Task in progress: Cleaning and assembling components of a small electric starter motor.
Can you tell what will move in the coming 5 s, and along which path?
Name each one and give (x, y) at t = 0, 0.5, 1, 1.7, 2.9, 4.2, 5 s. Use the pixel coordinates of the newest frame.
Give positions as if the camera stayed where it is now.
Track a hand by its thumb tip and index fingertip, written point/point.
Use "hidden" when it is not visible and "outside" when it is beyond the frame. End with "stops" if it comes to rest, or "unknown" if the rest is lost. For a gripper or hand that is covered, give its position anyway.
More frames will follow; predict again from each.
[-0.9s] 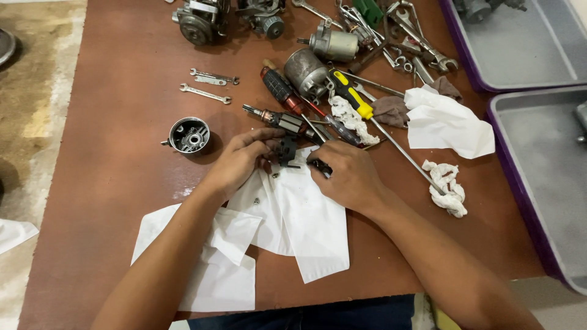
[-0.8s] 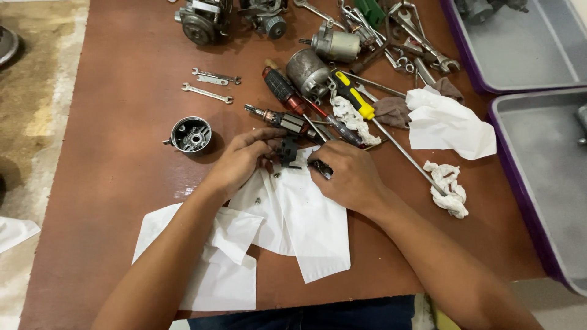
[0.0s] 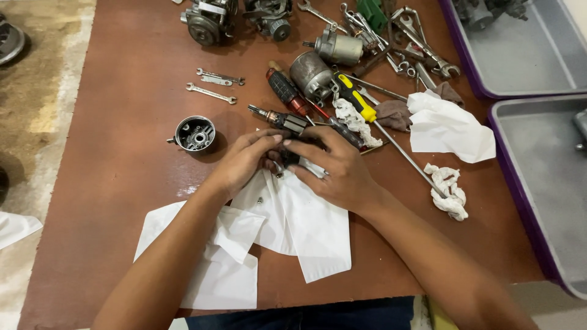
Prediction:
left hand: (277, 138)/(289, 136) (282, 148)/(290, 135) (290, 163)/(289, 133) (292, 151)/(289, 138) (290, 148)/(292, 141) (295, 156)/(290, 144) (297, 155)/(290, 141)
right hand: (291, 170)/(288, 143) (307, 154)/(307, 143) (310, 154)/(308, 142) (306, 158)/(305, 146) (310, 155)/(308, 144) (309, 157)/(302, 146) (310, 151)/(306, 144)

